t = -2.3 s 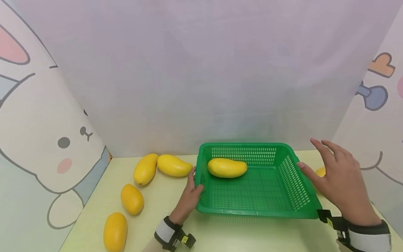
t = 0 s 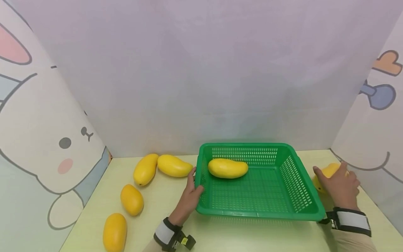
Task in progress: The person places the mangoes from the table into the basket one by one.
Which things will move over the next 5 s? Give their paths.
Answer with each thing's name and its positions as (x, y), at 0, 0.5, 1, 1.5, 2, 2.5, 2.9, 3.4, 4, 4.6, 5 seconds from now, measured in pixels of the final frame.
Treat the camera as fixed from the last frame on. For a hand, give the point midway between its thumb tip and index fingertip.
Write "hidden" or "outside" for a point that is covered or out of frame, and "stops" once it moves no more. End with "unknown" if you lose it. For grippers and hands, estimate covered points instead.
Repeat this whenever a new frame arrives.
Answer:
large yellow mango: (329, 178) (329, 177) (330, 177) (332, 171) (337, 164) (340, 159) (343, 156) (347, 154) (343, 152) (324, 153) (312, 156)
right hand: (332, 166) (330, 169) (332, 169) (338, 164) (341, 157) (344, 152) (348, 149) (351, 146) (347, 145) (328, 146) (312, 149)

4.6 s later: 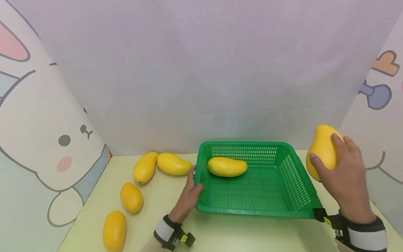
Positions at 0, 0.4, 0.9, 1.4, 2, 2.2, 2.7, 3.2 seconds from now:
large yellow mango: (324, 152) (312, 154) (302, 158) (291, 160) (276, 167) (274, 167) (272, 167) (270, 167)
right hand: (327, 145) (311, 148) (300, 151) (289, 152) (272, 158) (270, 158) (268, 157) (265, 157)

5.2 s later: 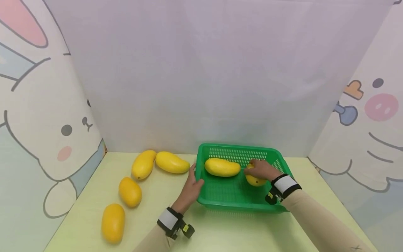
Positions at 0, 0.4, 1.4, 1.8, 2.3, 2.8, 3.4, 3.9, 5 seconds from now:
right hand: (249, 167) (249, 168) (248, 172) (248, 172) (248, 172) (248, 172) (249, 170) (251, 163) (269, 159)

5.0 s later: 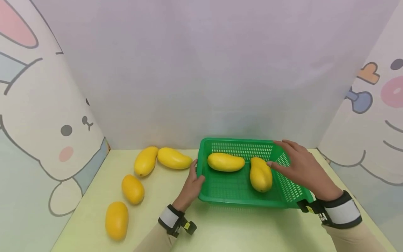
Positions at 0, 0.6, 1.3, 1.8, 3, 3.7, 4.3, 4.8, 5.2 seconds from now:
left hand: (203, 166) (203, 167) (203, 167) (203, 167) (203, 166) (182, 170) (151, 176) (136, 184) (132, 190)
right hand: (274, 153) (291, 153) (302, 155) (309, 156) (291, 168) stops

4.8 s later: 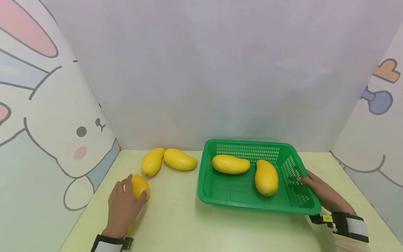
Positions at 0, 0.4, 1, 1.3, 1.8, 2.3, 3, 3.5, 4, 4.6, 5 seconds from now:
oblong orange-yellow mango: (124, 219) (124, 219) (124, 219) (124, 219) (124, 219) (122, 220) (121, 221) (122, 217) (134, 203) (152, 189) (164, 181)
left hand: (141, 183) (138, 189) (134, 194) (133, 195) (132, 197) (135, 203) (135, 209) (137, 202) (149, 188) (166, 177) (180, 169)

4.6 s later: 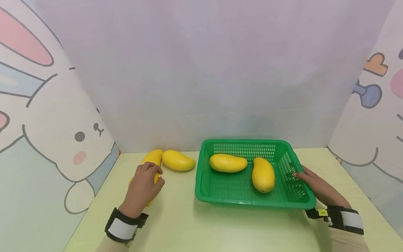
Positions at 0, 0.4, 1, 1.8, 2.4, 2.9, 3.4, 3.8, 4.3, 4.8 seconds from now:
oblong orange-yellow mango: (149, 189) (161, 181) (178, 174) (204, 170) (225, 173) hidden hidden hidden hidden hidden
left hand: (164, 177) (177, 169) (193, 164) (219, 164) (237, 171) (245, 177) (245, 189) (240, 193) (235, 194) (234, 192)

